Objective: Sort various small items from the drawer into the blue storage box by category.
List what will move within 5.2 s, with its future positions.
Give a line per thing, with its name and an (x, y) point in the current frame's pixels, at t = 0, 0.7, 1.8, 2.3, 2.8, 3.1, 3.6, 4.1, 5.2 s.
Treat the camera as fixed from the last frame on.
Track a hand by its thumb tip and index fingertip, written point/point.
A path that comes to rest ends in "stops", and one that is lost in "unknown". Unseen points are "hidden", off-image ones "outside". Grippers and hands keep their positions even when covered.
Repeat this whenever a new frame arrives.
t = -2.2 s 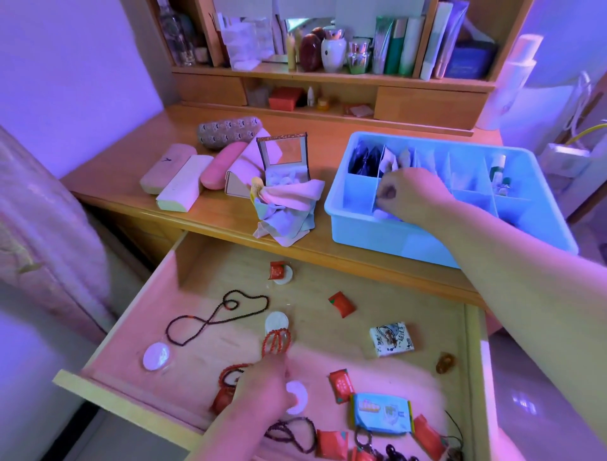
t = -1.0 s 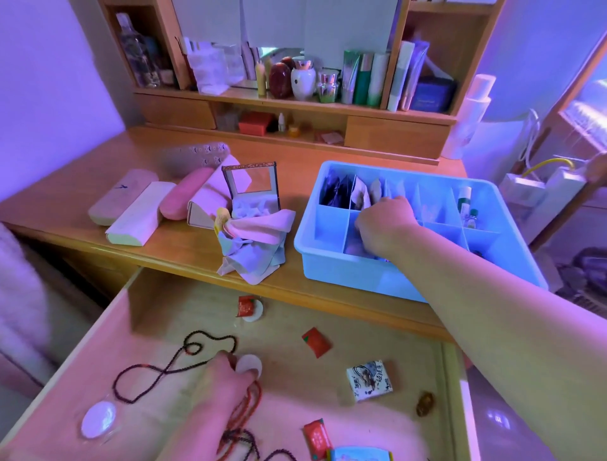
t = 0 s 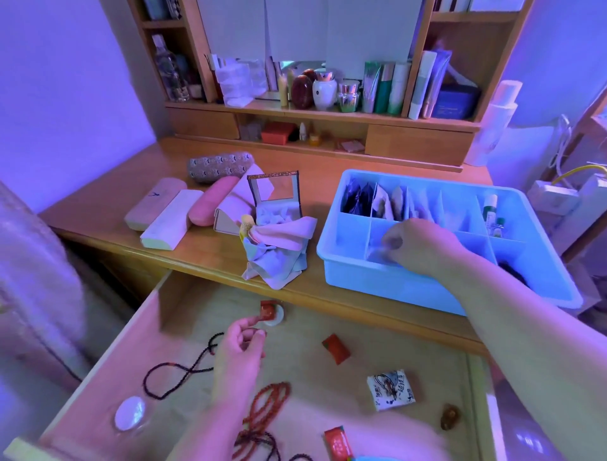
white round wrapped disc: (274, 316) (275, 321) (378, 257) (378, 257) (378, 257) (378, 257) hidden hidden hidden
white round wrapped disc: (129, 413) (129, 413) (129, 413) (211, 379) (308, 339) (391, 221) hidden hidden (380, 259)
left hand: (259, 332)/(259, 320) (270, 322)/(268, 315) (242, 376)/(244, 355) (133, 404)/(129, 389) (300, 337)/(302, 346) (344, 295)/(345, 269) (377, 292)/(382, 267) (375, 271)/(382, 257) (332, 385)/(346, 375)
right hand: (384, 253)/(383, 249) (380, 228)/(382, 234) (389, 235)/(387, 226) (366, 287)/(374, 256) (317, 345)/(317, 340) (400, 213)/(403, 208) (371, 249)/(367, 233) (371, 250)/(378, 253) (394, 385)/(379, 374)

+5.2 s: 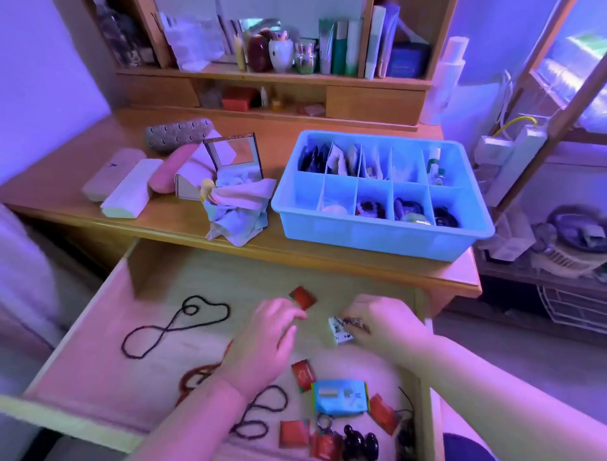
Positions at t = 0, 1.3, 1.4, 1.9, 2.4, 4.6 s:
small black-and-white patterned pack: (343, 329) (336, 182) (338, 191) stops
small red sachet: (303, 375) (303, 375) (303, 375) (303, 378) (281, 340) (167, 369)
left hand: (294, 325)/(306, 316) (284, 358)/(291, 341) (284, 360)/(292, 342) (303, 374)/(303, 351) (277, 331)/(287, 343) (179, 353)/(187, 357)
right hand: (350, 322)/(338, 315) (340, 175)/(342, 173) (350, 183)/(345, 184) (333, 317)/(334, 323) (343, 366)/(342, 360) (294, 423)/(293, 423)

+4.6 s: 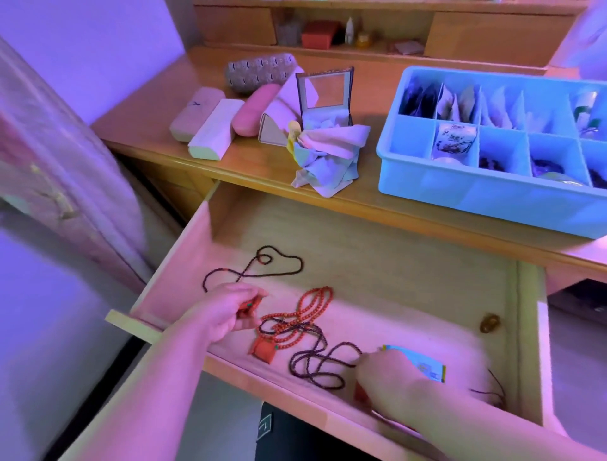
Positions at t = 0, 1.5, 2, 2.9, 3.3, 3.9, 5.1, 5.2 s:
small red sachet: (249, 307) (303, 282) (417, 255) (430, 231) (440, 215) (420, 246) (416, 186) (417, 185)
small red sachet: (362, 393) (419, 292) (444, 266) (444, 204) (494, 152) (453, 138) (461, 133) (461, 133)
left hand: (259, 294)/(266, 299) (304, 279)/(322, 273) (433, 243)/(439, 244) (441, 219)/(447, 228) (454, 204)/(438, 223) (427, 238)/(421, 254) (424, 166)/(437, 143) (426, 166)/(439, 142)
right hand: (369, 378)/(365, 377) (417, 301)/(410, 311) (425, 258)/(417, 268) (448, 193)/(432, 189) (498, 157)/(494, 161) (474, 124)/(477, 124) (479, 125)/(479, 129) (477, 121)/(482, 124)

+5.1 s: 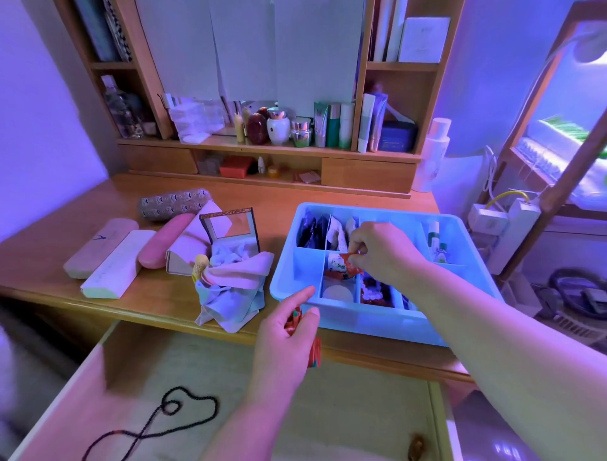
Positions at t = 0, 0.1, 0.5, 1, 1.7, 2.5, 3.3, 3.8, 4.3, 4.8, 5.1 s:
small red sachet: (302, 331) (302, 331) (302, 330) (313, 332) (314, 325) (290, 301) (303, 286) (302, 291) (291, 311) (287, 299) (300, 306)
left hand: (311, 306)/(316, 286) (311, 306)/(317, 285) (313, 304)/(318, 284) (339, 324)/(332, 318) (339, 321)/(330, 324) (290, 294)/(301, 317) (317, 263)/(319, 287) (324, 268)/(330, 289) (309, 292)/(317, 295) (268, 273)/(293, 290) (284, 280)/(302, 298)
right hand: (357, 257)/(357, 261) (355, 253)/(356, 260) (358, 259)/(349, 261) (325, 313)/(328, 320) (340, 312)/(344, 309) (343, 251)/(341, 255) (325, 258)/(330, 262) (333, 259)/(334, 258) (361, 257)/(349, 255) (298, 298)/(317, 313) (317, 315)/(314, 326)

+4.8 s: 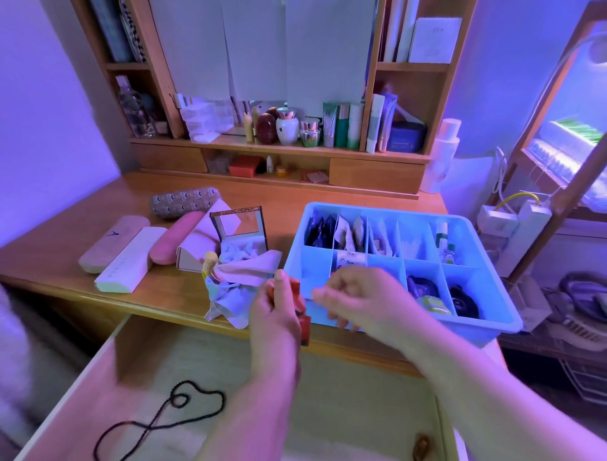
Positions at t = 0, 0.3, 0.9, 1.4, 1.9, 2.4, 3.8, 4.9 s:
small red sachet: (295, 297) (308, 303) (302, 307) (299, 306) (323, 321) (338, 308) (335, 289) hidden
left hand: (277, 270)/(301, 288) (293, 277)/(310, 296) (315, 296)/(324, 288) (315, 293)/(324, 287) (343, 323)/(336, 320) (338, 304)/(344, 304) (329, 284)/(334, 294) (306, 316)/(316, 291)
right hand: (307, 295)/(325, 310) (324, 312)/(322, 323) (368, 245)/(359, 253) (362, 259)/(357, 266) (324, 320)/(329, 316) (342, 308)/(342, 308) (328, 297)/(333, 304) (355, 261)/(344, 263)

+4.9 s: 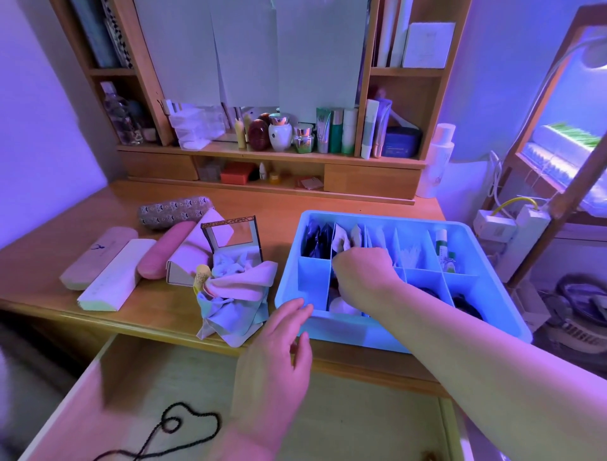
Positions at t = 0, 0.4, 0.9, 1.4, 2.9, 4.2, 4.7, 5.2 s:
small amber trinket: (431, 457) (431, 457) (431, 457) (431, 457) (505, 301) hidden hidden hidden
blue wet wipes pack: hidden hidden hidden outside outside (369, 397) (375, 263) (340, 292)
left hand: (305, 333)/(316, 306) (305, 333)/(315, 307) (302, 333)/(314, 306) (293, 343)/(312, 302) outside outside outside outside
right hand: (354, 272)/(343, 273) (351, 266)/(341, 261) (346, 286)/(341, 290) (354, 279)/(340, 286) (495, 309)/(501, 292) (374, 416)/(385, 416) (382, 259)/(374, 253) (344, 296)/(348, 304)

